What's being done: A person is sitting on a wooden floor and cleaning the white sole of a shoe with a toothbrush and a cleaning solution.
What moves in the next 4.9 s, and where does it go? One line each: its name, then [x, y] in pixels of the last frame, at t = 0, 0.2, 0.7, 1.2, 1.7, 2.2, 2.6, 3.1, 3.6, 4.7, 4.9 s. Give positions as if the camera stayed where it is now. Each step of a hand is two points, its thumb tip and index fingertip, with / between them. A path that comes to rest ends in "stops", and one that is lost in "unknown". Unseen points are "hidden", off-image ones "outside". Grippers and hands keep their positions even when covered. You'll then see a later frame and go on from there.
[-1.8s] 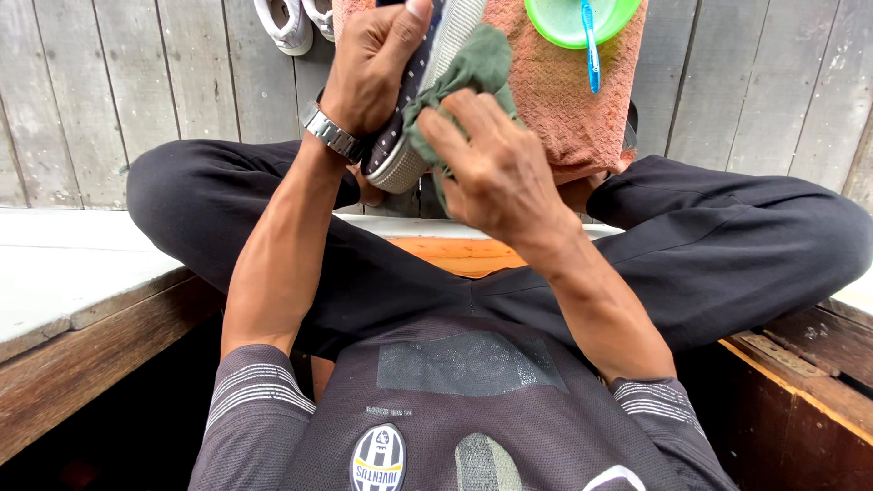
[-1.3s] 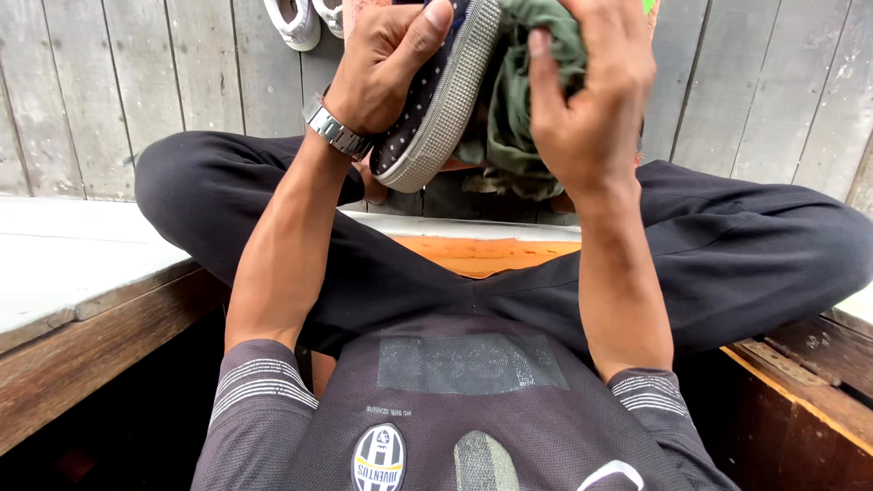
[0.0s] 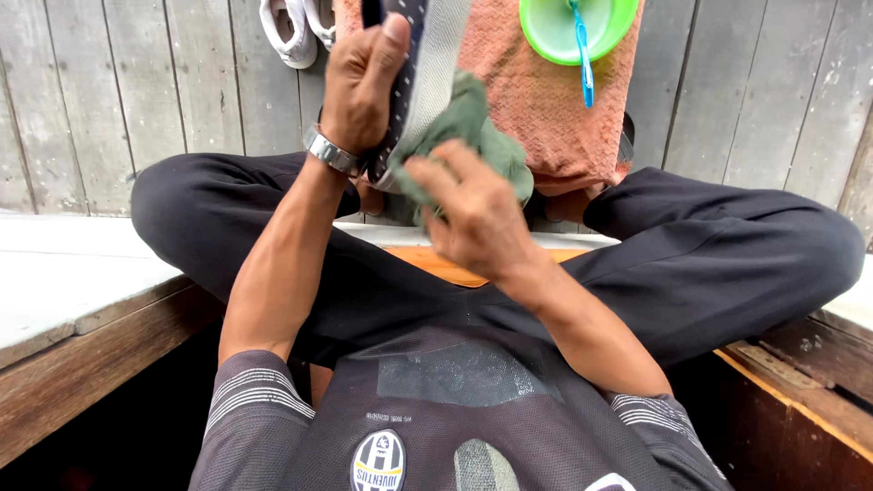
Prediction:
dark polka-dot shoe with white sole: [423, 68] [416, 74] [475, 99] [449, 104] [455, 135] [454, 138] [446, 121] [417, 80] [430, 80] [426, 108] [446, 127]
dark green cloth: [467, 139] [471, 180] [524, 140] [505, 139] [504, 128] [498, 93] [486, 83] [470, 102] [490, 110] [494, 153] [488, 162]
left hand: [396, 24]/[371, 78] [385, 15]/[363, 69] [461, 126]/[442, 138] [421, 60]/[402, 109] [461, 88]/[422, 121] [466, 82]/[428, 119] [449, 67]/[424, 114] [415, 33]/[404, 79] [417, 41]/[395, 89] [416, 78]/[382, 112] [456, 71]/[410, 111]
right hand: [428, 199]/[407, 169] [435, 205]/[428, 186] [547, 88]/[536, 69] [520, 112]/[516, 85] [511, 107]/[496, 88] [497, 135]/[495, 99] [495, 140]/[480, 92] [463, 165]/[434, 136] [475, 177]/[459, 157] [518, 129]/[502, 97] [516, 134]/[503, 110]

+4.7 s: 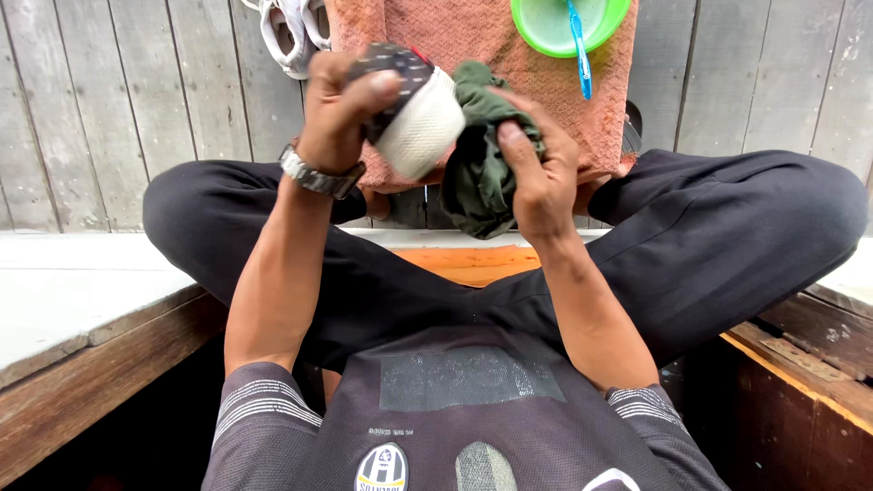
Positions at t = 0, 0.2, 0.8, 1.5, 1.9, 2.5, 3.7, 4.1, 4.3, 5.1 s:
dark polka-dot shoe with white sole: [412, 112] [434, 129] [414, 107] [359, 80] [374, 82] [424, 64] [409, 75] [382, 51] [414, 87] [375, 64]
dark green cloth: [483, 153] [477, 162] [453, 105] [473, 160] [459, 182] [471, 189] [476, 96] [472, 111] [481, 88] [498, 195]
left hand: [399, 82]/[369, 119] [440, 73]/[398, 116] [409, 34]/[405, 88] outside/[287, 17] [288, 1]/[294, 32] [414, 50]/[409, 61] [377, 28]/[387, 58] [334, 10]/[358, 21] [387, 34]/[400, 40] outside/[372, 5]
right hand: [505, 127]/[489, 96] [505, 132]/[491, 109] [440, 173]/[431, 142] [452, 168]/[448, 173] [460, 151]/[456, 130] [480, 149]/[479, 122] [455, 158]/[450, 133] [457, 139]/[458, 108] [464, 147]/[471, 121] [489, 203]/[492, 201]

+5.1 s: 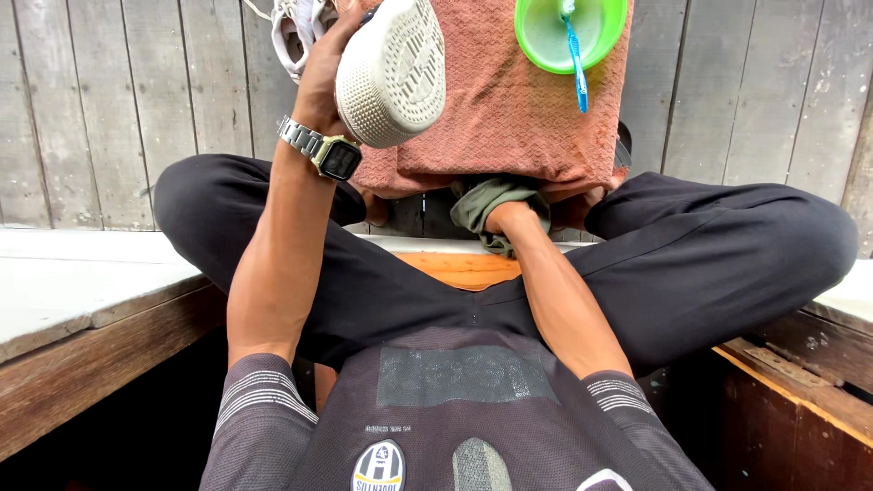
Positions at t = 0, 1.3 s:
dark polka-dot shoe with white sole: [390, 71] [442, 123]
left hand: [361, 3]/[391, 17] [431, 55]/[426, 91]
right hand: [488, 212]/[490, 211] [468, 150]/[474, 78]

